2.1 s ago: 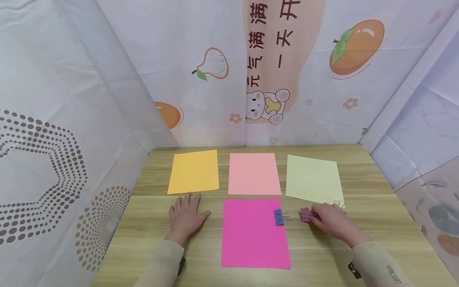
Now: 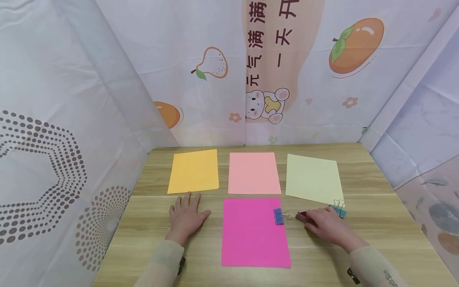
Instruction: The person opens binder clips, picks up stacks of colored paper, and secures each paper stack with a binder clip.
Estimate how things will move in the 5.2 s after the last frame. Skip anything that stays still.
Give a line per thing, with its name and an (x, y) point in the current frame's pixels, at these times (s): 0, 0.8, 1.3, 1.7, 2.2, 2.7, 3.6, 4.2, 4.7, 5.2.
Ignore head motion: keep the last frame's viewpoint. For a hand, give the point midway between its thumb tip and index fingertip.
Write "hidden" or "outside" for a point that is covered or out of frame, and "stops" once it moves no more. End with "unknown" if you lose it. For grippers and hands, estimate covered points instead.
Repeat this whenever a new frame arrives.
right hand: (308, 227) (309, 228) (313, 227) (314, 223) (311, 218) (307, 219) stops

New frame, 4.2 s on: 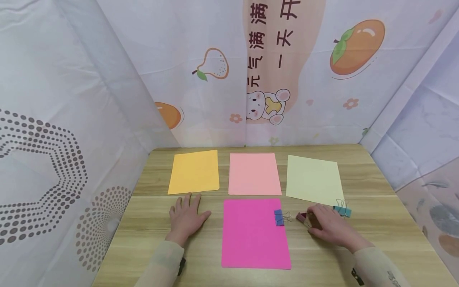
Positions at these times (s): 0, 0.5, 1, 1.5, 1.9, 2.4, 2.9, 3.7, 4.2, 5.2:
pink binder clip: (301, 217) (301, 217) (302, 217) (303, 217) (303, 217) (304, 217) (305, 217) (309, 215) (311, 212) (300, 209)

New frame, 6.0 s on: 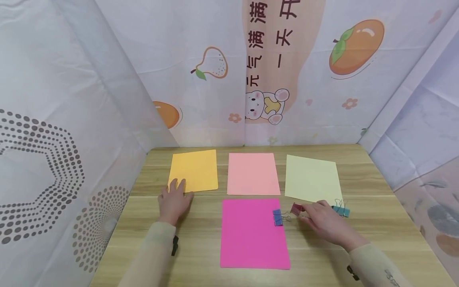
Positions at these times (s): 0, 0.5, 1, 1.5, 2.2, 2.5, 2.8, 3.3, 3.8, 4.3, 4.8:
left hand: (185, 188) (187, 191) (179, 184) (175, 184) (178, 193) (172, 189) (167, 189) (167, 194) (164, 194) (161, 194) (167, 193)

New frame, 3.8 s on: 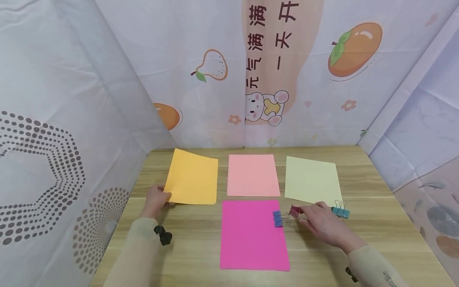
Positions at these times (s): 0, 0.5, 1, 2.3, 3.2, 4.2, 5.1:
pink binder clip: (295, 211) (293, 210) (292, 209) (283, 198) (280, 197) (279, 197) (276, 199)
yellow-orange paper stack: (192, 179) (188, 178) (194, 175) (233, 185) (241, 191) (245, 195) (248, 198)
left hand: (164, 195) (161, 195) (167, 194) (203, 199) (209, 202) (210, 204) (213, 205)
right hand: (300, 221) (299, 219) (298, 217) (289, 207) (286, 207) (285, 206) (280, 205)

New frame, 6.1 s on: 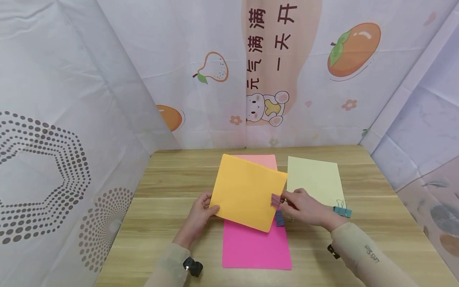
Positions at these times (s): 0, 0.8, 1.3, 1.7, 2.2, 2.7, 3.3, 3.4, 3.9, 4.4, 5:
pink binder clip: (276, 200) (275, 199) (274, 200) (272, 200) (267, 193) (257, 183) (240, 174) (238, 173) (227, 172) (221, 173) (217, 172)
yellow-orange paper stack: (247, 193) (247, 193) (246, 195) (244, 196) (239, 191) (229, 186) (214, 178) (212, 179) (202, 177) (197, 177) (194, 179)
left hand: (216, 204) (215, 203) (215, 202) (213, 202) (209, 201) (202, 200) (190, 197) (187, 197) (177, 195) (173, 194) (169, 192)
right hand: (278, 206) (278, 208) (277, 208) (277, 206) (280, 199) (285, 202) (293, 205) (294, 205) (297, 207) (302, 210) (304, 211)

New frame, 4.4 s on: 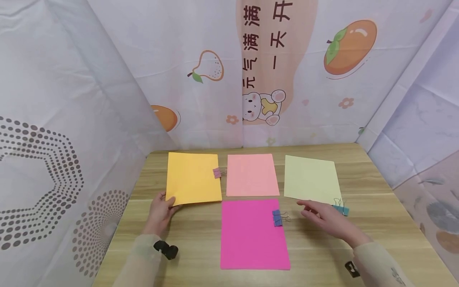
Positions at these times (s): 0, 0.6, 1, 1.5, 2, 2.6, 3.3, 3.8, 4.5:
teal binder clip: (341, 210) (341, 210) (341, 210) (341, 210) (336, 215) (329, 221) (330, 217) stops
left hand: (169, 195) (165, 194) (163, 193) (161, 192) (169, 188) (193, 186) (213, 192) (219, 195) (225, 201)
right hand: (300, 210) (302, 211) (304, 211) (307, 210) (313, 208) (319, 206) (325, 205) (328, 204) (330, 203)

